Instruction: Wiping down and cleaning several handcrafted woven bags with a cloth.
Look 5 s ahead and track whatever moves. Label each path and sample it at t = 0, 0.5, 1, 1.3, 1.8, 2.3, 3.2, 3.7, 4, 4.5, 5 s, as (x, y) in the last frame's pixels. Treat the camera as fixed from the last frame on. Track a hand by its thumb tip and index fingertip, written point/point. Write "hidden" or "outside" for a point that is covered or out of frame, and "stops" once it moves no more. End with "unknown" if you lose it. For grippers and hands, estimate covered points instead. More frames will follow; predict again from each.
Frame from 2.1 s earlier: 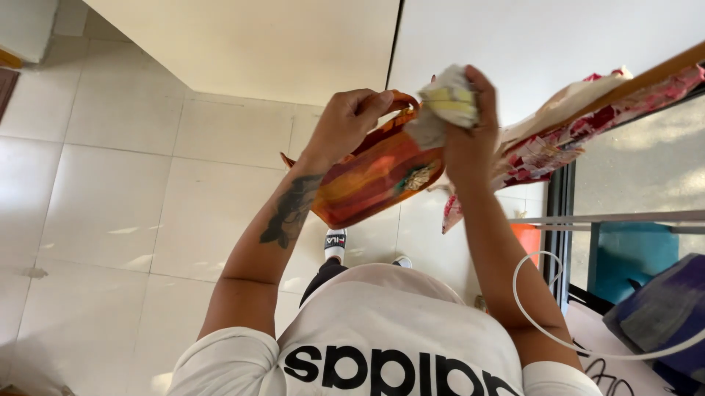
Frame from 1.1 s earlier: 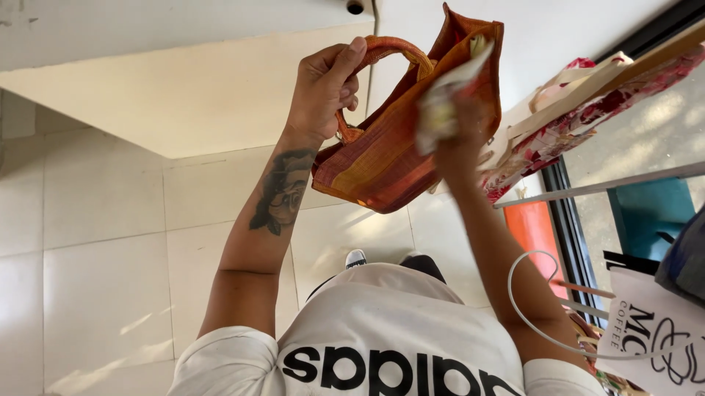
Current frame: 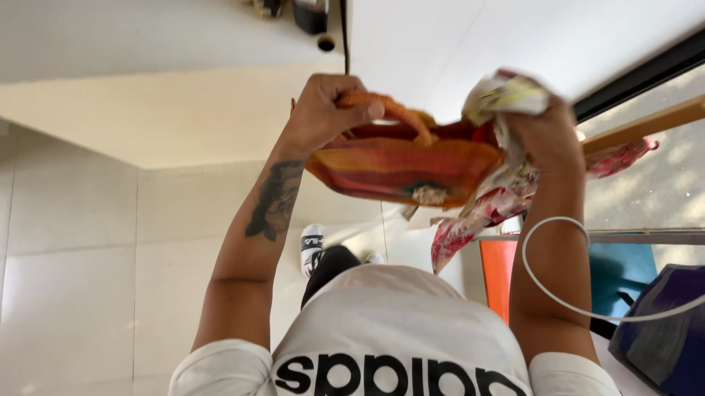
orange striped woven handbag: (399, 160) (385, 151) (376, 118) (350, 94) (342, 132) (364, 116) (376, 113) (380, 108) (393, 98) (362, 118) (387, 107)
white and yellow cloth: (504, 108) (477, 130) (390, 164) (460, 127) (409, 90) (404, 118) (458, 111) (487, 81) (360, 191) (406, 94) (430, 87)
left hand: (380, 111)/(369, 115) (355, 72)/(348, 64) (354, 35)/(362, 49) (369, 55)/(377, 59) (344, 49)/(360, 76) (365, 38)/(377, 68) (352, 32)/(354, 53) (357, 29)/(358, 51) (363, 25)/(376, 46) (387, 55)/(402, 56) (382, 104)/(407, 69)
right hand: (500, 106)/(507, 71) (457, 133)/(472, 108) (380, 173)/(390, 143) (464, 120)/(481, 92) (416, 86)/(424, 49) (423, 121)/(414, 108) (449, 133)/(463, 104) (499, 86)/(510, 73) (365, 194)/(356, 177) (383, 118)/(399, 92) (416, 86)/(421, 70)

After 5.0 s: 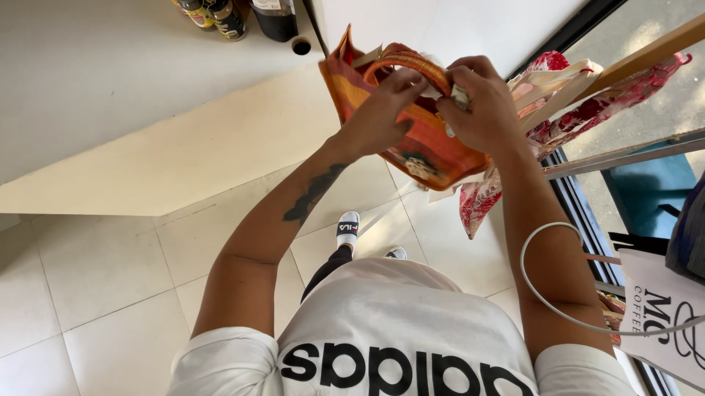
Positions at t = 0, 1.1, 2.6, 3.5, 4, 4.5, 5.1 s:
orange striped woven handbag: (413, 126) (430, 164) (424, 373) outside (518, 384) (509, 351) (514, 383)
white and yellow cloth: (457, 101) (548, 190) (455, 386) outside outside (494, 395) outside
left hand: (405, 123)/(427, 84) (424, 140)/(432, 131) (442, 348)/(455, 352) (516, 392)/(527, 389) (497, 373)/(513, 365) (505, 379)/(519, 378) (488, 389)/(506, 364)
right hand: (443, 102)/(445, 85) (552, 179)/(548, 162) (450, 379)/(467, 383) outside outside (503, 394)/(509, 389) outside/(537, 395)

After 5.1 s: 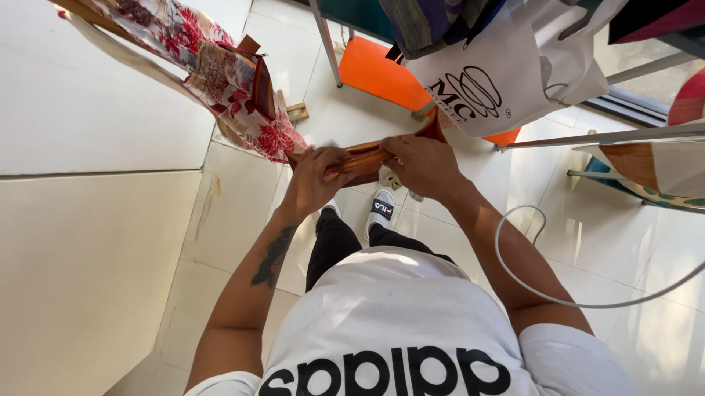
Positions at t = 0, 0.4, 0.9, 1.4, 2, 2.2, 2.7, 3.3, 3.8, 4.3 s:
orange striped woven handbag: (363, 157) (359, 149) (378, 69) (390, 44) (387, 37) (389, 42) (390, 51) (388, 45) (394, 45) (395, 42)
white and yellow cloth: (394, 179) (423, 72) (399, 150) (399, 114) (393, 68) (397, 76) (401, 68) (400, 61) (395, 64) (395, 76)
left hand: (355, 180)/(348, 151) (367, 145)/(362, 132) (394, 98)/(383, 92) (406, 62)/(395, 65) (378, 71)/(356, 74) (373, 65)/(356, 70) (372, 72)/(366, 80) (380, 61)/(373, 64) (383, 60)/(375, 60) (387, 70)/(381, 64)
right hand: (389, 159)/(385, 147) (423, 74)/(437, 52) (385, 126)/(388, 113) (399, 77)/(394, 77) (401, 36)/(406, 36) (412, 49)/(415, 47) (420, 47)/(423, 48) (422, 40)/(424, 45) (411, 52)/(415, 56) (407, 61)/(405, 68)

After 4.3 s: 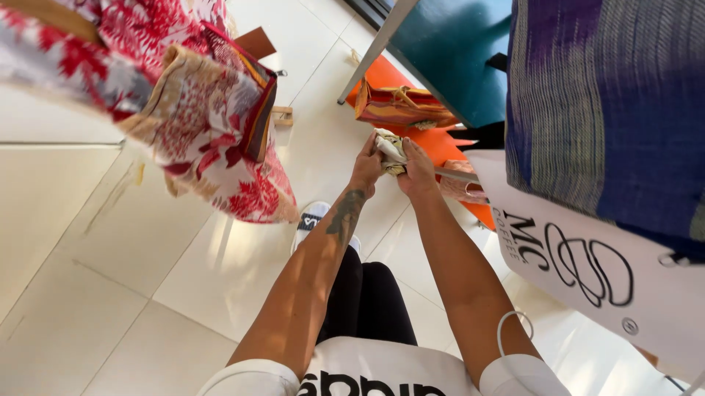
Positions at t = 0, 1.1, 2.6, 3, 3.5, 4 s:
white and yellow cloth: (390, 151) (421, 295) hidden (564, 307) outside outside
brown woven bag with flowers and rope handles: (463, 183) (463, 183) (587, 247) (525, 232) (427, 280) (301, 306)
left hand: (382, 146)/(374, 129) (414, 275)/(423, 255) (574, 254)/(554, 245) (540, 286)/(526, 249) (450, 349)/(442, 331) outside/(206, 385)
right hand: (409, 136)/(404, 138) (435, 295)/(441, 277) (590, 253)/(600, 244) (571, 279)/(578, 267) (481, 376)/(480, 358) outside

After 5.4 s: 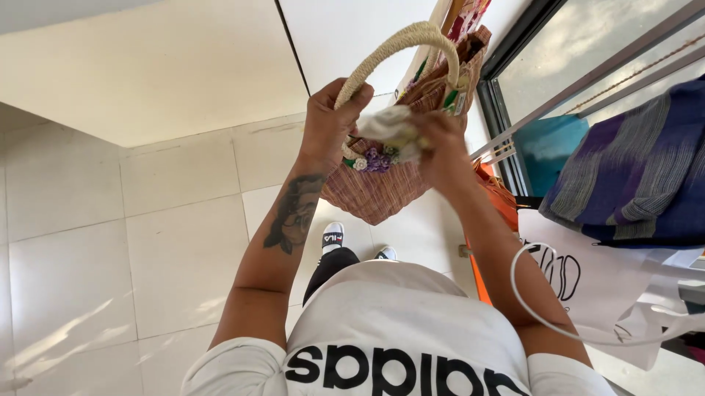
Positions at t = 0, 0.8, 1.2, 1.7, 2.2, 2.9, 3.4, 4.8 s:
white and yellow cloth: (391, 130) (365, 172) (508, 150) (408, 136) (399, 136) (373, 123) (372, 160) (402, 169)
brown woven bag with flowers and rope handles: (394, 154) (419, 136) (390, 141) (365, 181) (365, 147) (365, 176) (380, 141) (379, 127)
left hand: (367, 90)/(369, 89) (361, 74)/(367, 71) (336, 88)/(341, 82) (383, 148)/(381, 125) (378, 123)/(401, 126) (370, 121)/(375, 123) (341, 100)/(360, 103) (273, 70)/(315, 70)
right hand: (412, 143)/(401, 123) (389, 191)/(377, 171) (510, 144)/(515, 131) (419, 156)/(412, 119) (397, 126)/(400, 109) (385, 130)/(381, 107) (388, 178)/(377, 166) (390, 176)/(398, 164)

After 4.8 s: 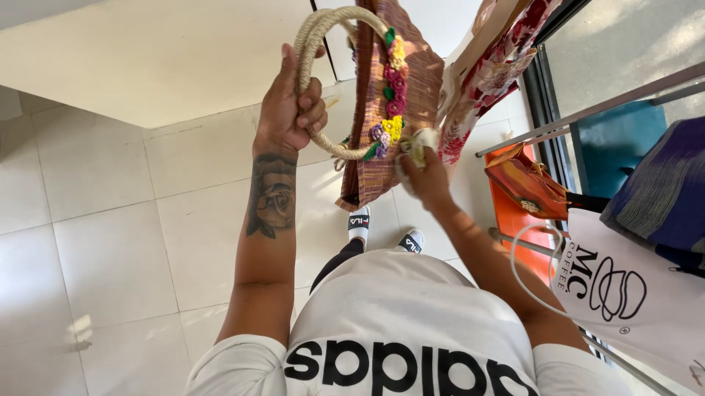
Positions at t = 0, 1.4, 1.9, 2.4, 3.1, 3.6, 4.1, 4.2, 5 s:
white and yellow cloth: (416, 152) (384, 72) (457, 50) (481, 75) (435, 163) (384, 95) (453, 56) (422, 116) (465, 91)
brown woven bag with flowers and rope handles: (391, 110) (341, 154) (363, 152) (366, 143) (377, 140) (363, 144) (356, 143) (352, 143) (364, 145)
left hand: (275, 51)/(321, 49) (355, 138)/(362, 128) (355, 125)/(352, 121) (346, 121)/(343, 120) (336, 94)/(341, 92) (315, 52)/(331, 62) (279, 57)/(292, 62) (279, 60)/(293, 65) (302, 70)/(317, 79)
right hand: (404, 160)/(413, 147) (402, 91)/(391, 65) (475, 65)/(476, 58) (482, 88)/(487, 86) (436, 156)/(436, 156) (410, 115)/(391, 97) (461, 81)/(460, 62) (432, 118)/(428, 103) (479, 100)/(473, 91)

